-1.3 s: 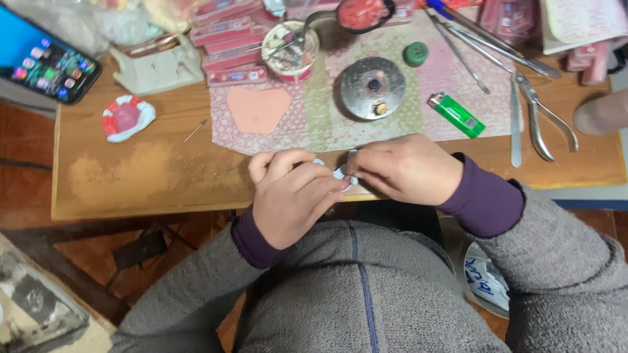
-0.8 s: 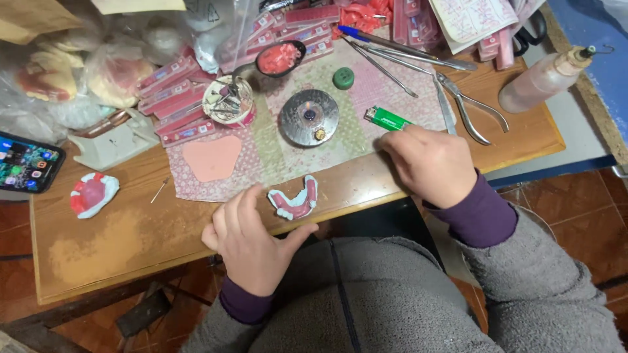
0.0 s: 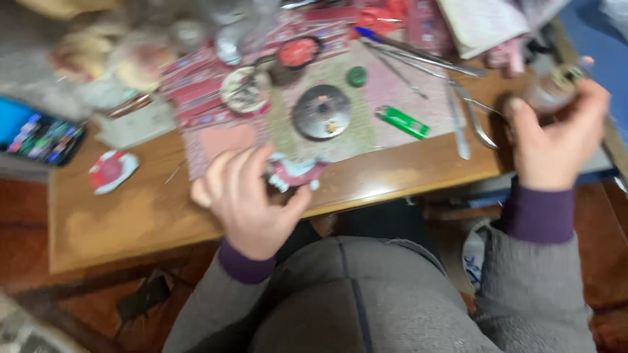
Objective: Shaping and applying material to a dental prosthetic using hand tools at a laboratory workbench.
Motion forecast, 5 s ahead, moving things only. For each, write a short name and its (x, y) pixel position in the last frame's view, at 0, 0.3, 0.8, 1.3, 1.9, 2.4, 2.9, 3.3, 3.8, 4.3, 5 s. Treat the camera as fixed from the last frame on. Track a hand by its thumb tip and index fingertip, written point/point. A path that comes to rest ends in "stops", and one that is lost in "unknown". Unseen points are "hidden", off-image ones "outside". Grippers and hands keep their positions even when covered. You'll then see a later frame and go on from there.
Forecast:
horseshoe-shaped dental cast with pink base plate: (296, 173) (291, 171) (279, 171) (279, 171) (275, 173) (301, 194) (311, 185) (311, 185) (311, 185) (311, 185) (287, 190)
plastic squeeze-bottle alcohol torch: (551, 93) (377, 178) (355, 186) (340, 191) (360, 181) (536, 100) (544, 100) stops
small curved metal wire: hidden hidden hidden hidden hidden hidden hidden hidden (402, 185) (333, 206) (305, 199)
left hand: (304, 182)/(267, 146) (296, 175)/(262, 143) (291, 173)/(255, 147) (292, 170)/(260, 149) (289, 172)/(255, 150) (307, 208)/(278, 164) (332, 204)/(293, 158) (390, 188)/(385, 155) (395, 205)/(396, 183) (319, 195)/(317, 191) (300, 207)/(288, 180)
right hand: (513, 109)/(554, 90) (364, 205)/(381, 155) (333, 212)/(348, 169) (316, 219)/(333, 176) (338, 203)/(355, 169) (509, 113)/(558, 93) (489, 152)/(507, 140) (399, 200)/(412, 173) (406, 202)/(414, 182) (352, 206)/(343, 195) (319, 188)/(314, 183)

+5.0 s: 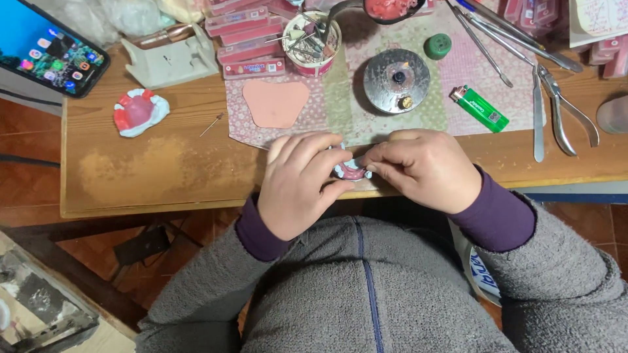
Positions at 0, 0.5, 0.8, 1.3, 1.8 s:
small curved metal wire: (354, 178) (362, 174) (359, 178) (363, 171) (364, 169)
left hand: (350, 187)/(344, 155) (351, 181)/(357, 169) stops
right hand: (373, 169)/(367, 162) (372, 166)/(368, 162) (372, 167)/(368, 162) (380, 162)/(374, 154) (373, 159)/(374, 150)

